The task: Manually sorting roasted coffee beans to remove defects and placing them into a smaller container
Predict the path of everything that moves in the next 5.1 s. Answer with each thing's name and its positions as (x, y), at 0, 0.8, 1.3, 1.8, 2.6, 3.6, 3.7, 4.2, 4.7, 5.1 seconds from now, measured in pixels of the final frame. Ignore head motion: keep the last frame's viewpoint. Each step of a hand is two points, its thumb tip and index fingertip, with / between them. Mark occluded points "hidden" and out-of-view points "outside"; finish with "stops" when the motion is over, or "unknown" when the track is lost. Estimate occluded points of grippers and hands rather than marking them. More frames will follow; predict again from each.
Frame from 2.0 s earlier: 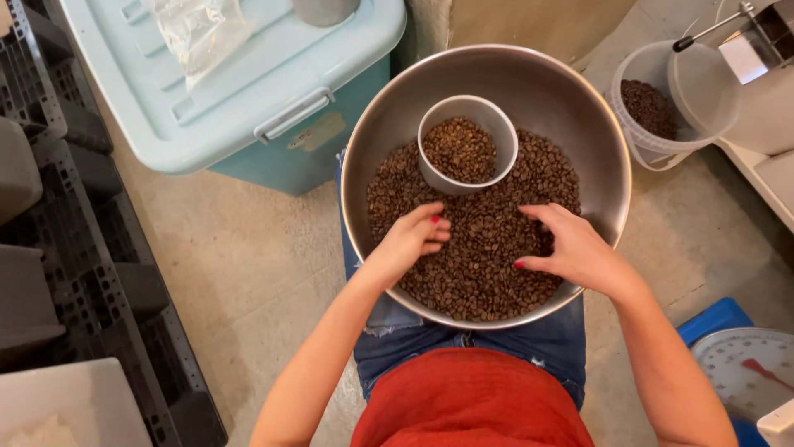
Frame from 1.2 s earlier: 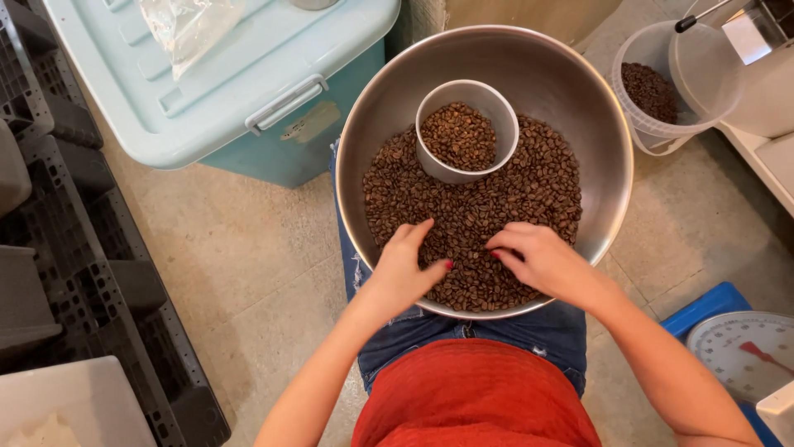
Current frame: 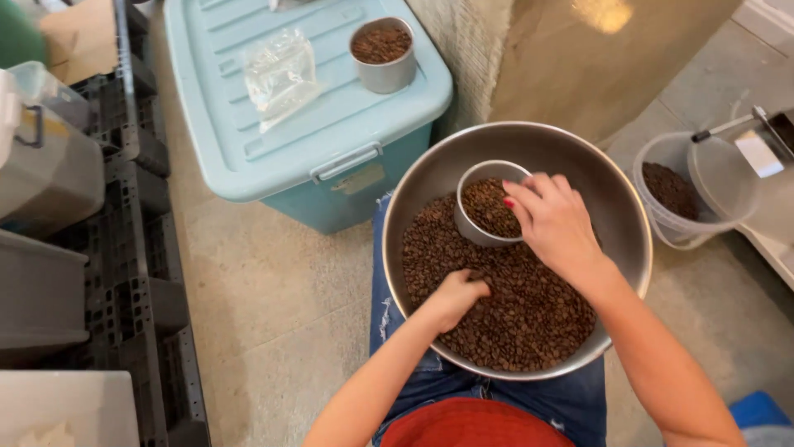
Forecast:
left hand: (503, 284)/(475, 272) (485, 253)/(498, 271) (481, 248)/(497, 260) (484, 245)/(499, 252) (469, 253)/(477, 256) (469, 252)/(475, 259) (469, 253)/(475, 260) (469, 252)/(475, 260) (466, 253)/(473, 264) (467, 256)/(477, 257)
right hand: (516, 199)/(510, 192) (522, 247)/(529, 239) (557, 253)/(545, 246) (556, 375)/(531, 373) (561, 264)/(545, 261) (542, 263)/(522, 262) (536, 269)/(517, 267) (520, 275)/(509, 269) (516, 266)/(516, 271) (502, 192)/(497, 176)

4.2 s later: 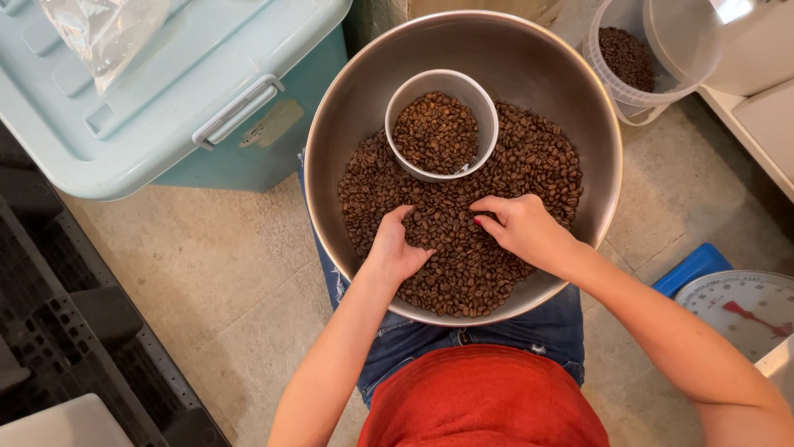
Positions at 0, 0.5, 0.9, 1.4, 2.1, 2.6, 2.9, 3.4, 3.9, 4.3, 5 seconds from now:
left hand: (421, 202)/(430, 205) (418, 203)/(429, 209) (420, 206)/(432, 204) (425, 205)/(436, 207) (427, 208)/(442, 204) (422, 207)/(437, 201) (430, 201)/(426, 210) (461, 182)/(443, 207) (457, 185)/(442, 209) (455, 189)/(438, 213) (443, 197)/(438, 214)
right hand: (483, 215)/(470, 210) (478, 207)/(479, 214) (446, 124)/(435, 103) (488, 177)/(468, 156) (441, 211)/(438, 213) (480, 137)/(456, 130) (513, 190)/(494, 184) (516, 219)/(502, 204) (497, 227)/(489, 219) (500, 221)/(495, 218) (518, 191)/(503, 190)

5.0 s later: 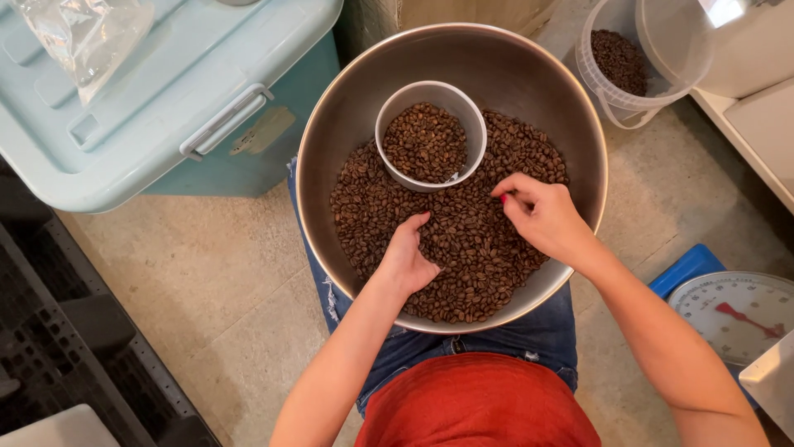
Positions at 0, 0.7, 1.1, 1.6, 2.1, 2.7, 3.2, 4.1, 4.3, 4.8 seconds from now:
right hand: (511, 200)/(496, 199) (494, 207)/(489, 213) (516, 210)/(502, 222) (503, 239)/(492, 238) (508, 224)/(501, 230) (485, 248)/(470, 245) (483, 237)/(475, 241) (474, 269)/(462, 262) (476, 261)/(467, 259) (460, 269)/(448, 264)

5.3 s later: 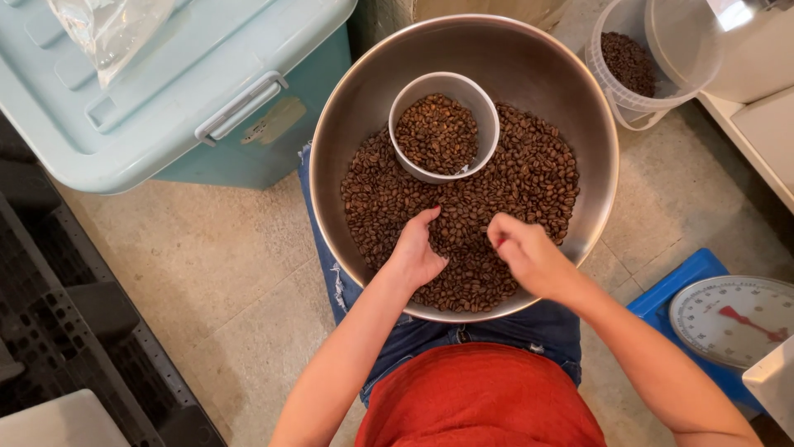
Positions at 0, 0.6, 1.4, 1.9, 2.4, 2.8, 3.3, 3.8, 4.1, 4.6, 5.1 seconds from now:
large stainless steel bowl: (464, 168) (464, 168) (464, 168) (464, 168) (464, 168) (464, 168) (464, 168) (464, 168) (464, 168) (464, 176) (463, 212)
left hand: (445, 207)/(455, 212) (446, 212)/(450, 215) (448, 210)/(456, 214) (441, 215)/(445, 217) (449, 219)/(449, 208) (428, 212)/(429, 192) (441, 202)/(437, 187) (439, 201)/(440, 190) (408, 186)/(401, 170) (318, 158)/(308, 136) (317, 208)/(307, 189)
right hand: (500, 244)/(492, 253) (475, 232)/(461, 226) (490, 226)/(484, 233) (458, 237)/(448, 233) (499, 154)/(485, 163) (486, 152)/(475, 148) (464, 192)/(459, 189) (472, 164)/(459, 158) (523, 147)/(515, 134) (603, 193)/(626, 166) (604, 193)/(613, 172)

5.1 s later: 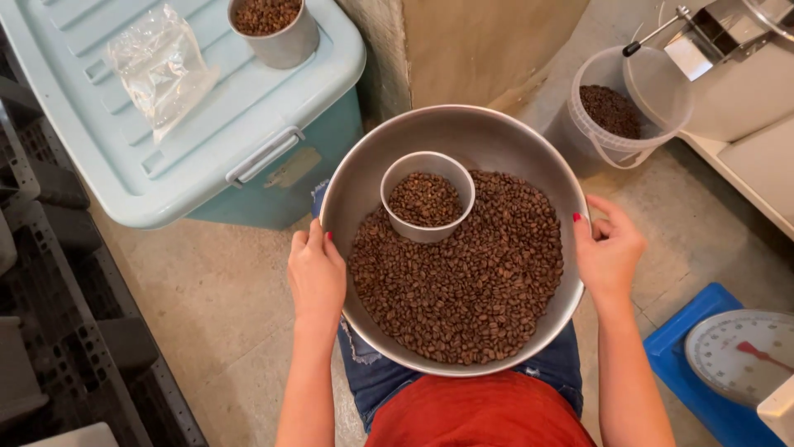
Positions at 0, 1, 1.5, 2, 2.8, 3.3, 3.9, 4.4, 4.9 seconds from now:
small metal cup of coffee beans: (428, 196) (412, 203) (416, 195) (409, 189) (394, 180) (402, 186) (414, 191) (415, 191) (422, 193)
left hand: (324, 236)/(316, 221) (411, 234)/(401, 234) (410, 240)/(401, 241) (401, 230)/(392, 232) (392, 220)/(379, 224) (397, 225)/(386, 227) (408, 225)/(396, 226) stops
right hand: (580, 221)/(586, 201) (486, 334)/(460, 331) (436, 270)/(419, 261) (459, 299)/(434, 278) (449, 300)/(420, 283) (498, 244)/(492, 238) (467, 242)/(460, 237) (474, 242)/(469, 235) (455, 207)/(455, 199)

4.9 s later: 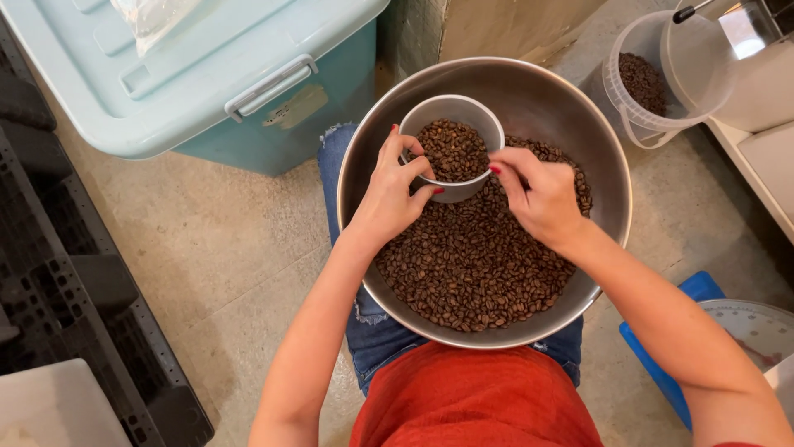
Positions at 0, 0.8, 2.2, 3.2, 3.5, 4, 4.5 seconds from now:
left hand: (436, 186)/(427, 182) (398, 198)/(412, 195) (407, 206)/(411, 202) stops
right hand: (493, 165)/(494, 156) (449, 228)/(435, 221) (428, 278)/(423, 275) (455, 284)/(441, 289) (434, 296)/(425, 296) (444, 275)/(436, 286) (507, 270)/(487, 264)

